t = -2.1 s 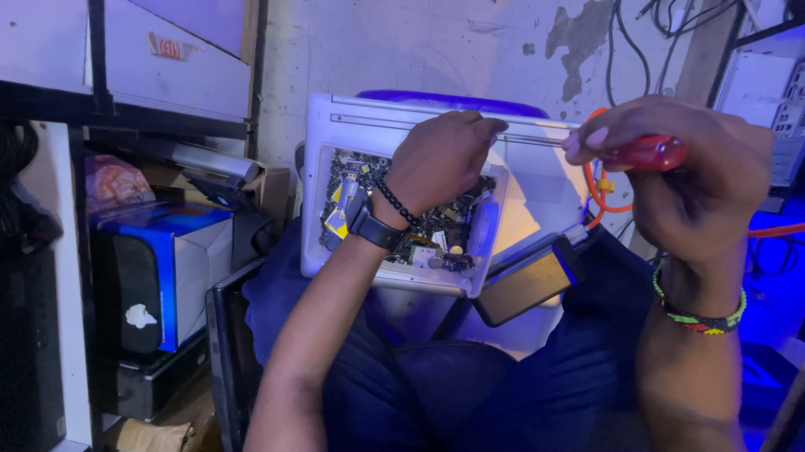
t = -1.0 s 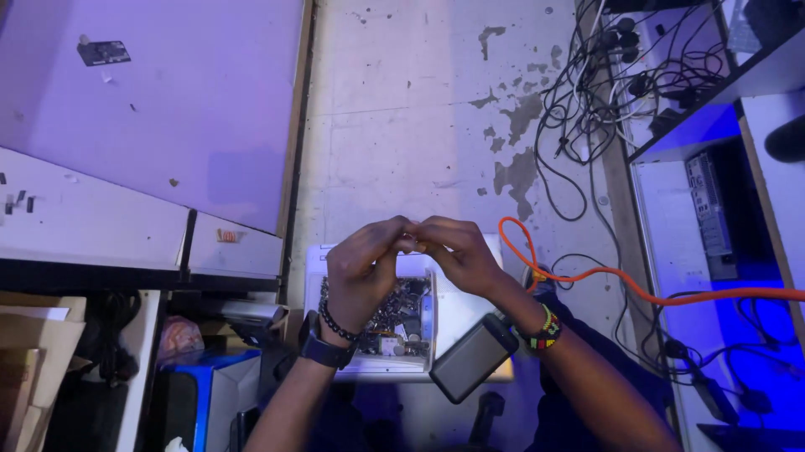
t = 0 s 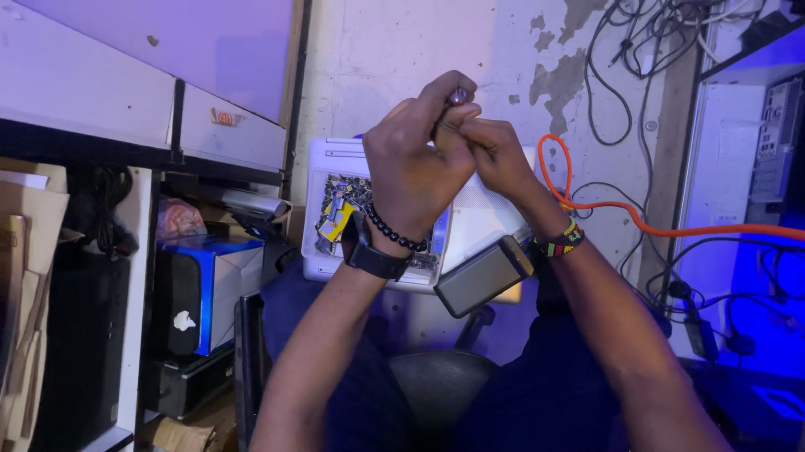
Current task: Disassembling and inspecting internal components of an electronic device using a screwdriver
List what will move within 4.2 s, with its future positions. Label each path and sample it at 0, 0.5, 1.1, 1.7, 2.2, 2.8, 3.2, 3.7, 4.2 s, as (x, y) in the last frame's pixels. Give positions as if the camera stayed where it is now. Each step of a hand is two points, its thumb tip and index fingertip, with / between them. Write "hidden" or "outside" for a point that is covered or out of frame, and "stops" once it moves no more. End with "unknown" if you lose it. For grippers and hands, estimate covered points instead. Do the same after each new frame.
red-handled screwdriver: (458, 110) (438, 114) (446, 144) (453, 117) (472, 113) (485, 111) (476, 117) (447, 130) (516, 119)
left hand: (446, 116)/(469, 92) (457, 84)/(425, 117) (476, 127)/(507, 74) (483, 117)/(473, 91) (464, 118)/(481, 98) (466, 126)/(476, 96) (488, 118)/(476, 102) (469, 150)/(469, 132) (458, 145)/(473, 128)
right hand: (470, 141)/(474, 152) (472, 148)/(456, 153) (460, 147)/(445, 149) (460, 143)/(455, 151) (472, 147)/(465, 149) (480, 147)/(490, 150) (524, 90)/(504, 52) (481, 95)/(476, 116) (568, 74)/(576, 110)

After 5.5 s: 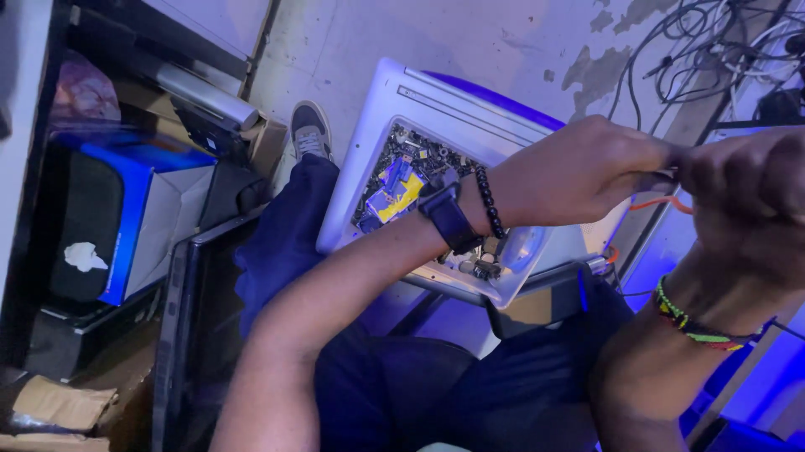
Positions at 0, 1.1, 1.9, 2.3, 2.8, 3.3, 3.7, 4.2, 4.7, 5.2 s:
red-handled screwdriver: (673, 168) (708, 174) (736, 152) (727, 169) (737, 154) (630, 110) (564, 90) (533, 91) (528, 99) (525, 103)
left hand: (657, 180)/(663, 187) (666, 178)/(709, 173) (668, 164)/(707, 149) (668, 177)/(670, 168) (688, 162)/(685, 144) (559, 100)/(574, 110) (500, 83)/(490, 93) (474, 93)/(470, 100) (468, 90)/(471, 104) (460, 95)/(471, 105)
right hand: (761, 215)/(784, 206) outside outside/(789, 130) (779, 178)/(764, 184) outside (690, 118)/(669, 115) (607, 119)/(613, 73) (561, 121)/(579, 62) (555, 123)/(580, 67) (547, 129)/(577, 67)

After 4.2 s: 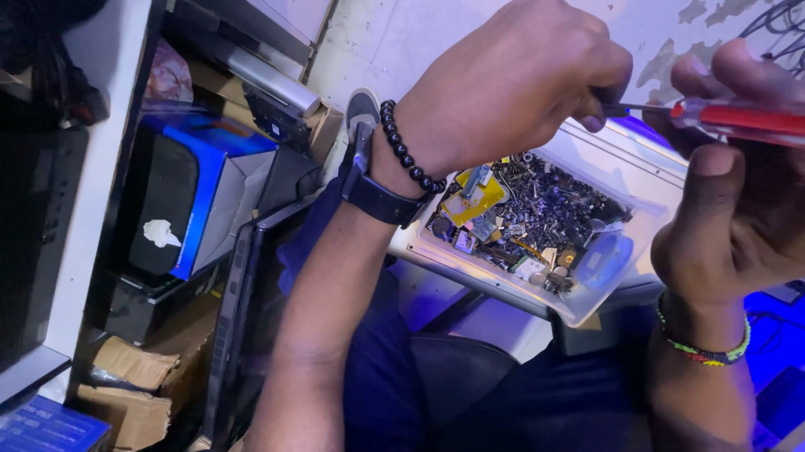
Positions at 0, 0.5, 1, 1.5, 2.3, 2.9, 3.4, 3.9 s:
red-handled screwdriver: (673, 110) (664, 118) (661, 123) (655, 128) (632, 75) (622, 58) (644, 71) (603, 55)
left hand: (587, 104)/(585, 112) (581, 100)/(585, 117) (572, 106)/(585, 118) (565, 104)/(581, 122) (586, 117)/(602, 75) (576, 69)/(624, 53) (607, 104)/(641, 54) (668, 81)/(593, 43)
right hand: (720, 152)/(747, 83) (707, 153)/(750, 90) (695, 158)/(745, 90) (689, 166)/(781, 107) (719, 65)/(681, 77) (629, 49)/(602, 42) (710, 59)/(658, 58) (650, 11)/(692, 17)

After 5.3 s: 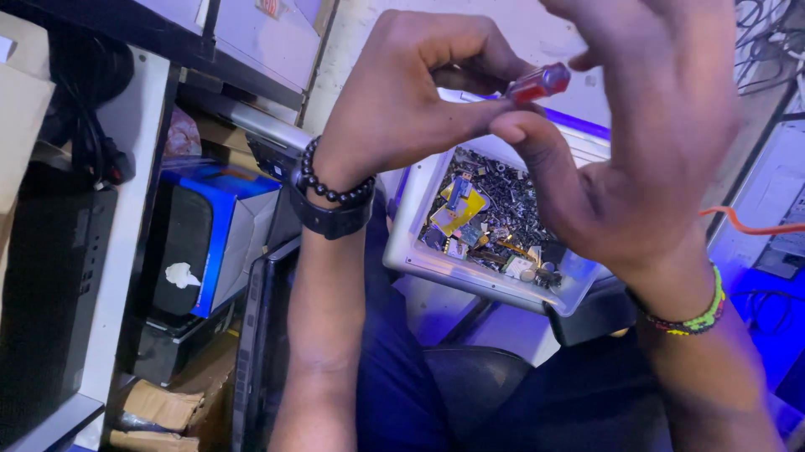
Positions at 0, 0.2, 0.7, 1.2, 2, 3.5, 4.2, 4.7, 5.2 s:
red-handled screwdriver: (518, 92) (546, 73) (559, 77) (545, 98) (539, 74) (563, 75) (679, 92) (732, 100) (796, 136)
left hand: (529, 116)/(515, 89) (556, 87)/(533, 64) (558, 91)/(564, 36) (544, 94)/(557, 78) (552, 88)/(560, 47) (571, 109)/(589, 30) (474, 127)/(503, 84) (496, 111)/(503, 112) (497, 122)/(518, 135)
right hand: (517, 98)/(547, 22) (521, 55)/(544, 59) (524, 54)/(559, 58) (516, 115)/(525, 2) (567, 87)/(544, 6) (612, 58)/(646, 27) unknown

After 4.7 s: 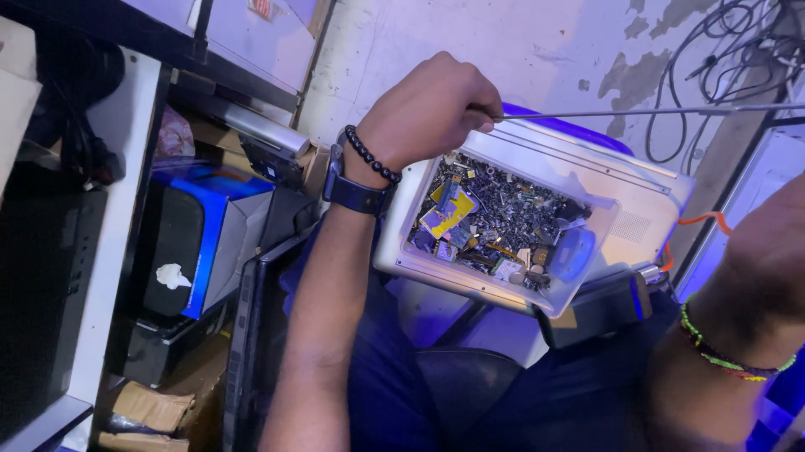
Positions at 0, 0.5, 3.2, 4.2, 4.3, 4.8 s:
red-handled screwdriver: (717, 110) (779, 147) (560, 151) (449, 141) (447, 141) (435, 144)
left hand: (488, 119)/(494, 120) (489, 129)/(509, 142) (385, 164)/(390, 156) (416, 165)/(422, 162) stops

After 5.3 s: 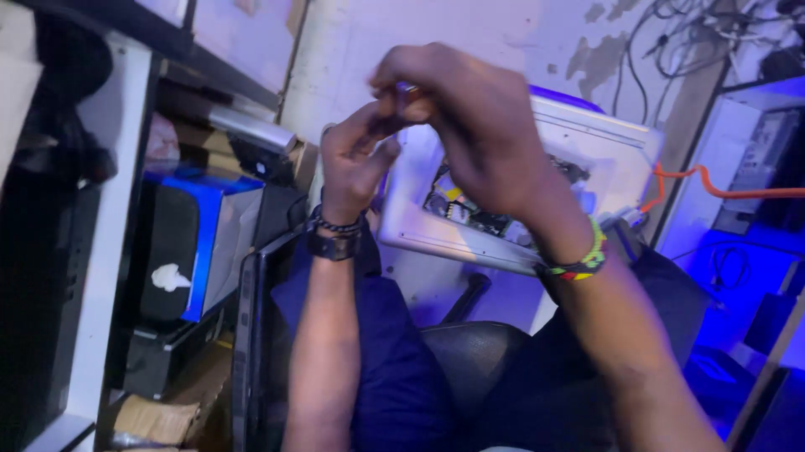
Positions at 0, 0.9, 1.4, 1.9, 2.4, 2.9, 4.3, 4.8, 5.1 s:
red-handled screwdriver: (402, 100) (342, 90) (337, 85) (344, 87) (343, 85) (359, 82) (401, 68) (371, 47) (353, 37)
orange cable: (717, 192) (717, 192) outside outside outside outside hidden hidden hidden
black power bank: (575, 270) (575, 270) (575, 270) (575, 270) (575, 270) (575, 270) (590, 229) stops
left hand: (400, 138)/(405, 113) (378, 107)/(379, 118) (366, 102)/(371, 116) (370, 104)/(377, 116) (371, 102)/(377, 117) (378, 97)/(385, 113) (406, 80)/(413, 72) (372, 63)/(375, 27) (353, 43)/(358, 19)
right hand: (422, 96)/(383, 83) (678, 191)/(709, 178) (631, 166)/(635, 147) (652, 158)/(640, 142) (726, 162)/(743, 135) (710, 311)/(711, 296) (584, 250)/(619, 225) (700, 295)/(726, 279) (674, 277)/(673, 273)

